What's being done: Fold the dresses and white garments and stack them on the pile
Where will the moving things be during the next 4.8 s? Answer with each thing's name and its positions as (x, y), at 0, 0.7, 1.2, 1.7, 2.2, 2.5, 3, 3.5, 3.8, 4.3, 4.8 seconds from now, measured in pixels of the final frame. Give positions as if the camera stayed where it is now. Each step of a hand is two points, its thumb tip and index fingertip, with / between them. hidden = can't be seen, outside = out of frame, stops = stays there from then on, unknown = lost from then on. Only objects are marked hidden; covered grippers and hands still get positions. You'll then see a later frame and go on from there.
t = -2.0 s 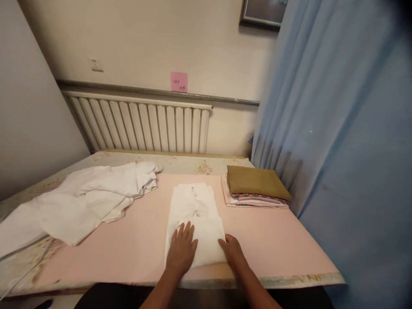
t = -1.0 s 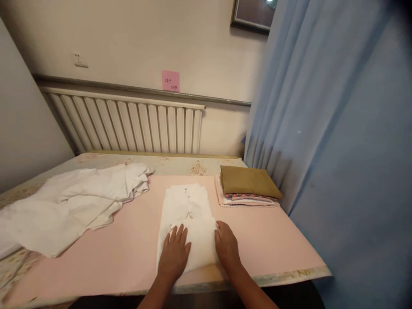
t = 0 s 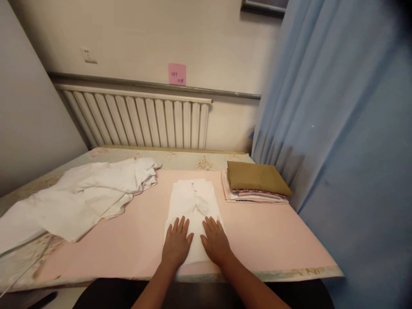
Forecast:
left hand: (191, 234)/(189, 220) (181, 230)/(179, 219) (199, 233)/(201, 220) (199, 236)/(200, 222) (194, 235)/(193, 222) (186, 235)/(186, 222) (182, 237)/(185, 223) (185, 235)/(185, 221) (184, 230)/(184, 218) (182, 225)/(183, 214) (180, 225)/(182, 215)
right hand: (202, 235)/(202, 222) (206, 234)/(206, 222) (206, 234)/(206, 222) (207, 234)/(206, 222) (206, 234)/(206, 222) (207, 234)/(207, 223) (185, 242)/(184, 230) (204, 237)/(204, 223) (206, 236)/(205, 222) (207, 237)/(203, 223) (200, 205)/(198, 208)

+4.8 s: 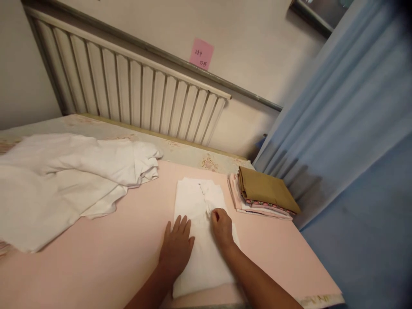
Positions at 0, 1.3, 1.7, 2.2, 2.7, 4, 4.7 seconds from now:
white folded garment: (202, 229) (202, 230) (202, 230) (203, 230) (203, 229) (206, 225) (208, 223)
right hand: (216, 213)/(212, 216) (214, 212)/(212, 215) (217, 214)/(218, 213) (217, 213)/(216, 209) (214, 212)/(216, 212) (220, 211)/(217, 211) (223, 210)/(219, 206)

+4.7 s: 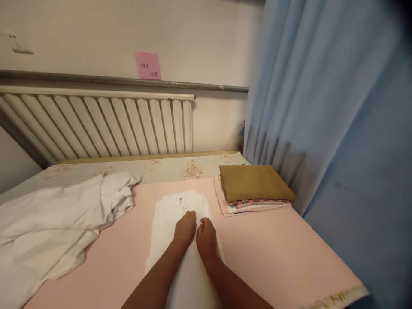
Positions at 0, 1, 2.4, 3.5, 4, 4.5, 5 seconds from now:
left hand: (192, 220)/(194, 220) (182, 214)/(183, 210) (184, 218)/(179, 217) (180, 217)/(179, 216) (183, 223)/(183, 216) (178, 222)/(178, 217) (179, 223)/(178, 217)

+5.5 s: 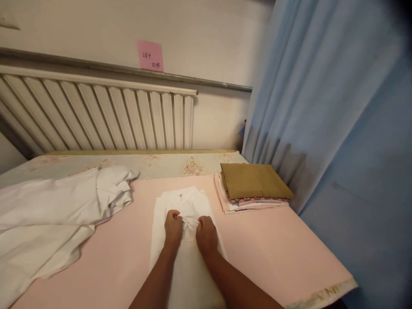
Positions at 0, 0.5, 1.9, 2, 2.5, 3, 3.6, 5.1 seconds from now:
white folded garment: (188, 240) (188, 241) (186, 248) stops
left hand: (180, 219)/(179, 214) (179, 219)/(179, 214) (186, 267)/(189, 246) (186, 271)/(189, 250) stops
right hand: (204, 224)/(198, 222) (204, 224)/(198, 223) (203, 226)/(197, 224) (203, 227)/(197, 224) (206, 277)/(198, 261) (207, 274)/(203, 257) stops

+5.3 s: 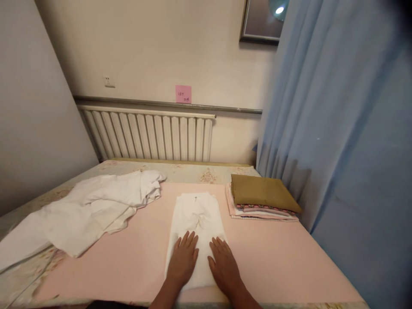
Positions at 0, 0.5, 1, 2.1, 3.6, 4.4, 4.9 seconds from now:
left hand: (195, 249)/(199, 236) (195, 249)/(199, 237) (196, 249)/(199, 237) (195, 249)/(199, 236) (195, 280)/(199, 258) (160, 272)/(178, 254) (167, 256)/(182, 239)
right hand: (211, 255)/(209, 243) (211, 255)/(209, 244) (212, 256)/(209, 244) (212, 255)/(209, 243) (213, 286)/(206, 266) (226, 269)/(218, 257) (228, 253)/(216, 242)

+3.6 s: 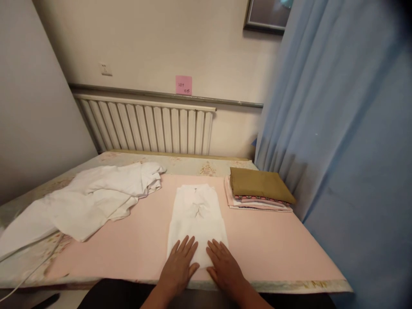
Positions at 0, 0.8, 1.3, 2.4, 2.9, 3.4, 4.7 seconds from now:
white folded garment: (197, 223) (198, 223) (198, 219) (199, 241) (199, 222) (199, 221) (200, 230)
left hand: (195, 262)/(199, 243) (162, 255)/(179, 239) (169, 241)/(183, 226) (169, 257)/(178, 247) (178, 220)/(178, 226) unknown
right hand: (211, 266)/(205, 249) (224, 253)/(217, 242) (226, 239)/(215, 229) (224, 256)/(217, 246) (222, 218)/(222, 224) (223, 219)/(223, 224) (224, 223)/(223, 223)

